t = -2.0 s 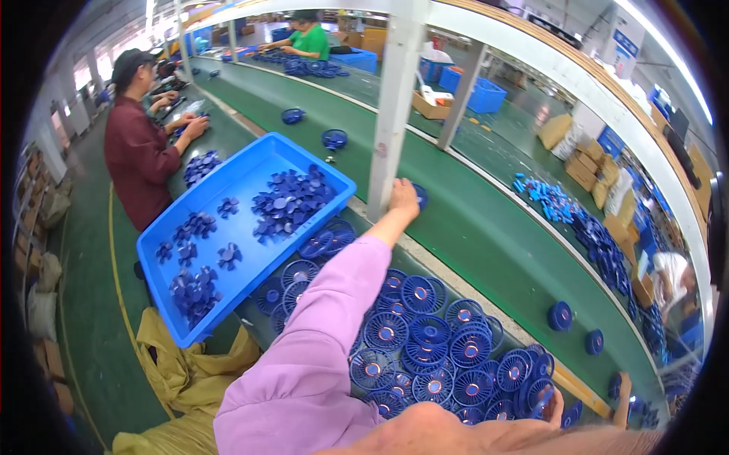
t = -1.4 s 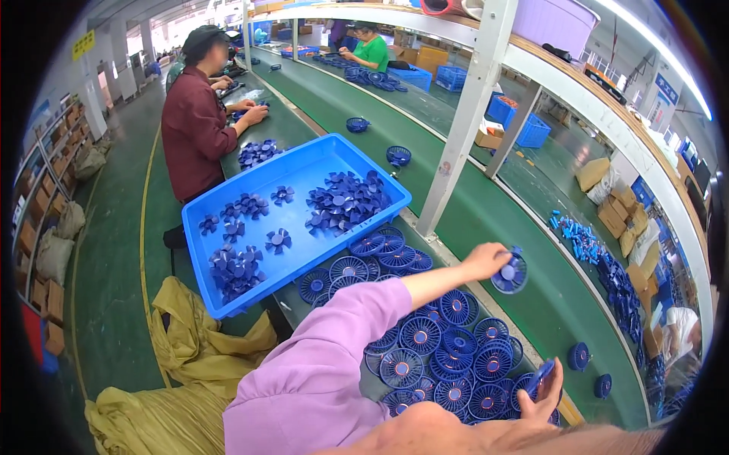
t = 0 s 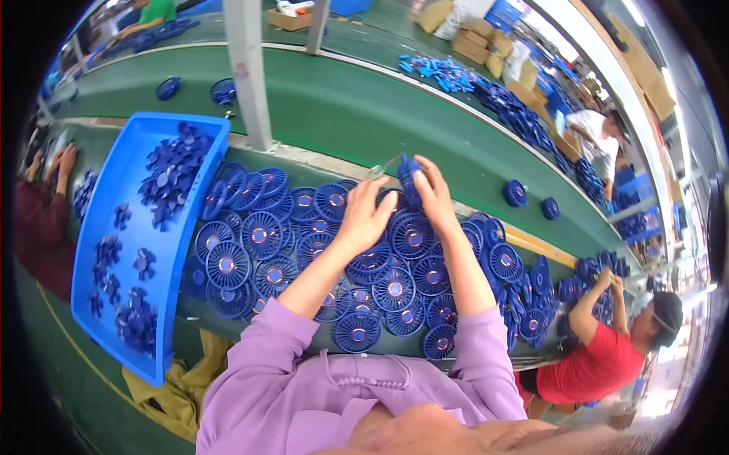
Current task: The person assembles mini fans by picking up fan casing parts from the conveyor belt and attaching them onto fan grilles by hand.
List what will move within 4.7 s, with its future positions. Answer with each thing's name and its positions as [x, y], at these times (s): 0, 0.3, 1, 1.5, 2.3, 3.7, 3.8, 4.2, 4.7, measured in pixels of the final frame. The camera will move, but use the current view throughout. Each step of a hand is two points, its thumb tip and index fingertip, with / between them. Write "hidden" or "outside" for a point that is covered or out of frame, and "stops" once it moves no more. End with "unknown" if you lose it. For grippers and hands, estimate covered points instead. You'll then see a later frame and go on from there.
blue fan casing with motor: [408, 181] [533, 222] stops
round blue fan grille: [413, 180] [536, 221] stops
blue fan casing with motor: [224, 91] [224, 91] [224, 91] [224, 91] [306, 95] [409, 241] [400, 241] [371, 241] [385, 227]
round blue fan grille: hidden hidden [436, 242] [439, 234] [438, 240] [431, 229] [420, 232] [389, 233] [393, 226]
left hand: [391, 197]/[381, 177] [385, 196]/[382, 178] [370, 162]/[365, 141] [296, 115]/[277, 109] [312, 103]/[299, 91] [402, 189]/[422, 191] [397, 184]/[425, 186] [396, 187]/[409, 175] [411, 218]/[404, 183]
right hand: [415, 176]/[419, 159] [433, 204]/[451, 176] [414, 241]/[430, 217] [413, 247]/[430, 222] [416, 241]/[428, 219] [440, 210]/[445, 180] [432, 211]/[439, 180] [414, 231]/[427, 178] [426, 212]/[403, 194]

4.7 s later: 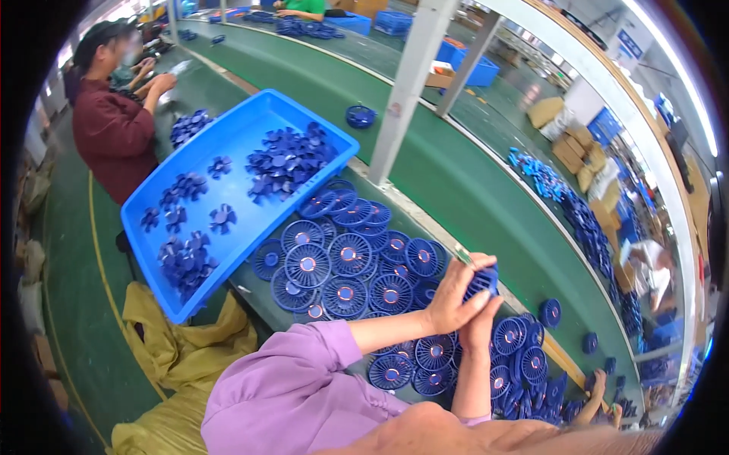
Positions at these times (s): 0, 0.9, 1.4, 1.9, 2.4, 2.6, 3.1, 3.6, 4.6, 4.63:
blue fan casing with motor: [481, 283] [527, 266] [544, 280] stops
round blue fan grille: [484, 286] [530, 265] [548, 279] stops
blue fan casing with motor: [360, 116] [360, 116] [360, 116] [402, 135] [422, 172] [431, 184] [480, 262] [462, 284] [480, 275] [481, 275]
round blue fan grille: hidden hidden [457, 279] [455, 281] [460, 285] [472, 276] [487, 261] [473, 279] [488, 276] [489, 276]
left hand: [482, 290]/[487, 260] [460, 255]/[470, 239] [434, 189]/[437, 171] [403, 158]/[404, 143] [406, 166]/[405, 164] [420, 171]/[416, 168] [474, 225]/[481, 232] [467, 243]/[481, 257] [489, 291]/[488, 257] [491, 290]/[489, 256]
right hand: [492, 291]/[477, 270] [501, 273]/[520, 259] [437, 289]/[452, 259] [445, 281]/[454, 260] [457, 279]/[459, 257] [479, 266]/[483, 249] [505, 257]/[504, 245] [468, 286]/[485, 257] [477, 280]/[471, 274] [479, 280]/[474, 274]

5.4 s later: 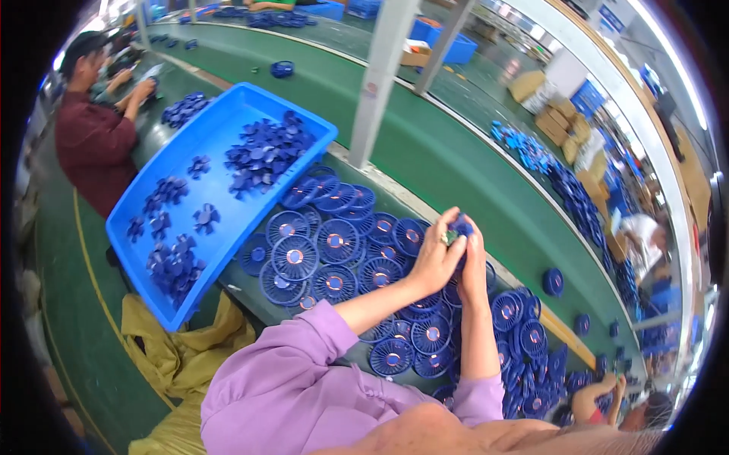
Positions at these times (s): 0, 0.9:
blue fan casing with motor: [460, 229] [497, 238]
round blue fan grille: [465, 230] [499, 236]
round blue fan grille: [411, 237] [428, 236]
left hand: [463, 240]/[450, 210] [491, 310]/[504, 297]
right hand: [472, 235]/[466, 219] [415, 252]/[432, 217]

